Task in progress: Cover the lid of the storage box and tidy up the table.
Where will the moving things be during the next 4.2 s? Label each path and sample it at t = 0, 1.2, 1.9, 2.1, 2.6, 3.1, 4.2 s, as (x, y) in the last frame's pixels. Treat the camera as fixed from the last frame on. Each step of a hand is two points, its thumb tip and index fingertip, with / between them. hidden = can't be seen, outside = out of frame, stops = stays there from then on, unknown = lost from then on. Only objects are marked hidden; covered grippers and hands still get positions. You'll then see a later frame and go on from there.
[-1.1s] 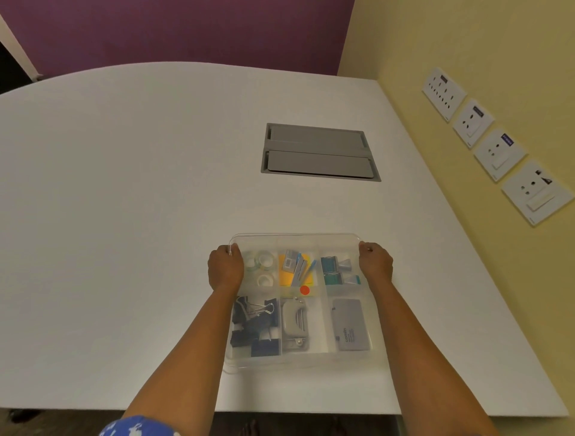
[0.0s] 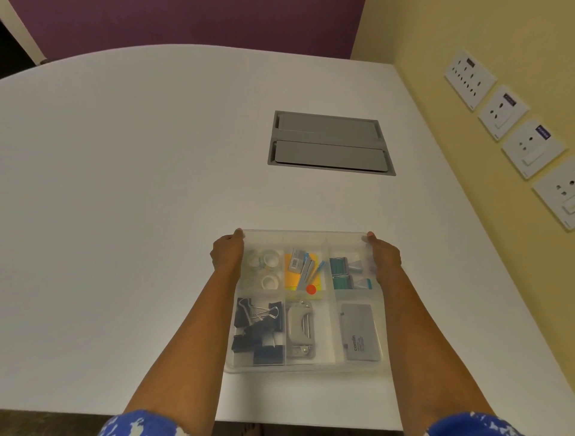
left hand: (238, 231)/(245, 243) (237, 228)/(233, 232) (233, 302)/(225, 294) (241, 317)/(224, 298) (243, 317)/(226, 296) (246, 309)/(232, 286) (292, 251)/(275, 224)
right hand: (364, 233)/(367, 247) (369, 235)/(373, 240) (386, 296)/(384, 296) (387, 312)/(391, 299) (388, 313)/(391, 292) (379, 302)/(389, 284) (330, 249)/(336, 229)

